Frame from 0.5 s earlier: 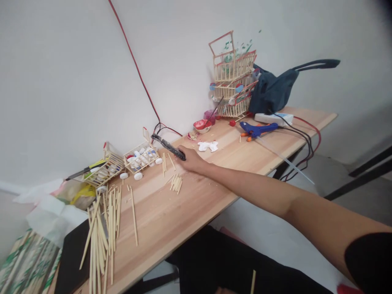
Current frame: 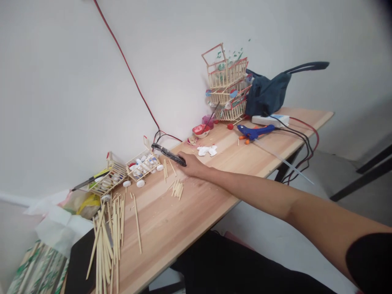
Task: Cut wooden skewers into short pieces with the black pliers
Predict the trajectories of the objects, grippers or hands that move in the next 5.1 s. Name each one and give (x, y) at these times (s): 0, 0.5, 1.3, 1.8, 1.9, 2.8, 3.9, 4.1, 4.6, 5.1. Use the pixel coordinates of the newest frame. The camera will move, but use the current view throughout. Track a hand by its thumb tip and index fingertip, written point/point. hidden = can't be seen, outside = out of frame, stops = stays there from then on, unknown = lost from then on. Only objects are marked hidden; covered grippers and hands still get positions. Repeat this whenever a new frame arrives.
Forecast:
black pliers: (169, 154) (170, 151) (168, 155) (176, 145) (177, 143) (173, 147) (180, 144) (180, 145) (180, 143) (173, 146)
wooden skewer: hidden (179, 220) (174, 168) (176, 158) (175, 157) (174, 162) (178, 158) (177, 158) (178, 158) (175, 163)
short wooden skewer piece: hidden hidden hidden hidden hidden (176, 172) (179, 165) (179, 165) (178, 164) (175, 168)
right hand: (178, 164)/(177, 162) (176, 164)/(175, 163) (175, 170)/(177, 170) (175, 160)/(180, 160) (174, 159)/(179, 159) (174, 166)/(178, 167) (174, 159)/(179, 159) stops

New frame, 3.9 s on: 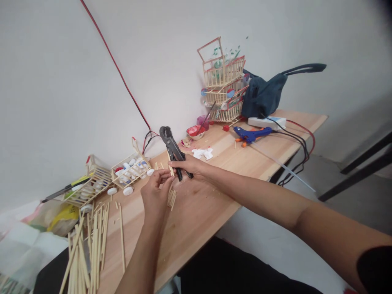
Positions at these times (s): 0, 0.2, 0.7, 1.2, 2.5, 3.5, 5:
black pliers: (173, 148) (173, 148) (173, 146) (165, 150) (160, 169) (163, 171) (179, 180)
wooden skewer: (170, 163) (169, 163) (170, 163) (167, 168) (142, 160) (147, 162) (163, 177)
short wooden skewer piece: (171, 171) (171, 172) (170, 170) (167, 175) (146, 174) (149, 177) (168, 186)
left hand: (175, 177)/(170, 173) (174, 177)/(170, 174) (168, 172)/(168, 172) (174, 176)/(171, 177) (151, 181)/(149, 181) (152, 181)/(152, 185) (168, 190)/(170, 194)
right hand: (166, 164)/(171, 164) (167, 165)/(172, 166) (168, 163)/(173, 167) (167, 168)/(171, 167) (166, 181)/(175, 179) (168, 182)/(179, 180) (179, 188)/(201, 188)

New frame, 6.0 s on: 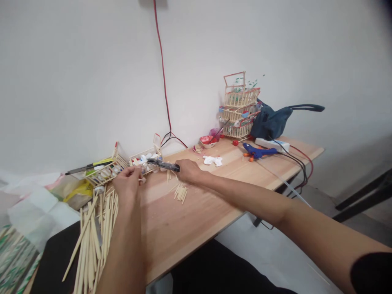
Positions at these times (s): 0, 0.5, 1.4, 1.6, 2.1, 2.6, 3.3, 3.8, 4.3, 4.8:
black pliers: (164, 165) (165, 169) (178, 153) (178, 154) (179, 152) (184, 150) (187, 151) (183, 152) (182, 149) (188, 163)
wooden skewer: (170, 174) (167, 174) (184, 163) (185, 163) (189, 163) (192, 162) (195, 160) (191, 163) (187, 157) (173, 155)
short wooden skewer piece: hidden hidden (178, 174) (178, 173) (179, 171) (181, 172) (182, 170) (181, 170) (176, 167) (167, 163)
left hand: (142, 166)/(141, 169) (140, 165)/(138, 167) (178, 173)/(178, 173) (179, 173)/(178, 174) (186, 173)/(181, 175) (185, 171)/(184, 173) (189, 172)/(187, 173) (186, 170)/(184, 174) (182, 170)/(180, 173) (172, 165)/(172, 167)
right hand: (176, 171)/(177, 170) (180, 175)/(180, 173) (177, 169)/(180, 170) (177, 170)/(180, 171) (178, 167)/(184, 171) (178, 166)/(184, 170) (180, 164)/(185, 169) (179, 167)/(185, 170) (179, 162)/(183, 167) (192, 168)/(202, 177)

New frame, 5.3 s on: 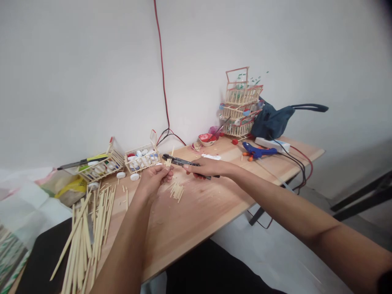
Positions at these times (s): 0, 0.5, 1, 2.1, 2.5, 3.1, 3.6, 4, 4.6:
black pliers: (181, 162) (182, 163) (183, 164) (180, 166) (181, 170) (185, 174) (187, 172) (184, 168) (182, 170)
wooden skewer: (171, 158) (174, 159) (174, 159) (173, 161) (174, 166) (178, 169) (180, 165) (176, 161) (176, 164)
short wooden skewer piece: (168, 163) (170, 165) (171, 166) (170, 167) (170, 172) (174, 176) (175, 172) (171, 168) (171, 171)
left hand: (174, 168)/(173, 170) (174, 171)/(174, 174) (175, 170)/(174, 176) (171, 171)/(172, 179) (171, 175)/(171, 184) (178, 180)/(176, 186) (181, 176)/(178, 181) (176, 171)/(174, 177) (175, 174)/(173, 181)
right hand: (184, 169)/(190, 175) (186, 170)/(198, 177) (185, 169)/(198, 178) (180, 173)/(194, 179) (181, 176)/(194, 183) (187, 180)/(200, 188) (190, 179)/(200, 185) (186, 174)/(195, 181) (184, 176)/(196, 184)

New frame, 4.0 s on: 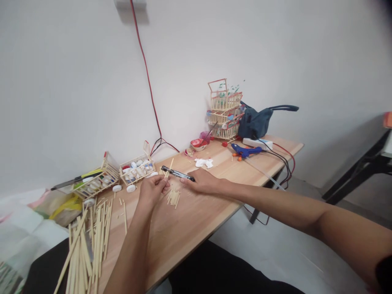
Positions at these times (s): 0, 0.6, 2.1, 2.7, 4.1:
black pliers: (178, 174) (177, 176) (187, 149) (189, 148) (204, 139)
short wooden skewer piece: (166, 176) (167, 179) (170, 186) (168, 185) hidden
left hand: (170, 178)/(170, 184) (171, 181)/(169, 188) (169, 188)/(163, 197) (171, 187)/(165, 194) unknown
right hand: (180, 180)/(191, 186) (179, 182)/(192, 188) (188, 147)/(185, 160) (191, 147)/(185, 160) (209, 136)/(196, 145)

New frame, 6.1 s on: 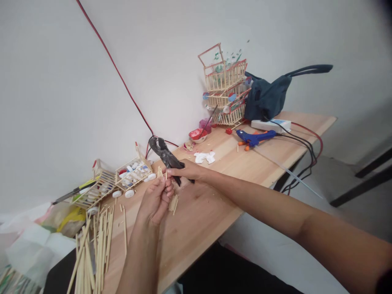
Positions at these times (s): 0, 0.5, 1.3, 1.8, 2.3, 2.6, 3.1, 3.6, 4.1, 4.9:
short wooden skewer piece: (166, 175) (170, 186) (170, 180) stops
left hand: (170, 178)/(169, 177) (172, 183)/(175, 186) (173, 185)/(175, 188) (172, 185)/(169, 180) (172, 186)/(171, 183) (174, 184)/(170, 180) (173, 185)/(170, 183) (171, 185)/(170, 183) (169, 183)/(167, 180) (174, 182)/(174, 183)
right hand: (167, 172)/(167, 175) (167, 180)/(171, 183) (168, 174)/(174, 177) (168, 176)/(173, 178) (167, 175)/(172, 177) (167, 173)/(172, 174) (168, 175)/(173, 177) (166, 173)/(170, 175) (167, 172)/(171, 173) (168, 175)/(174, 175)

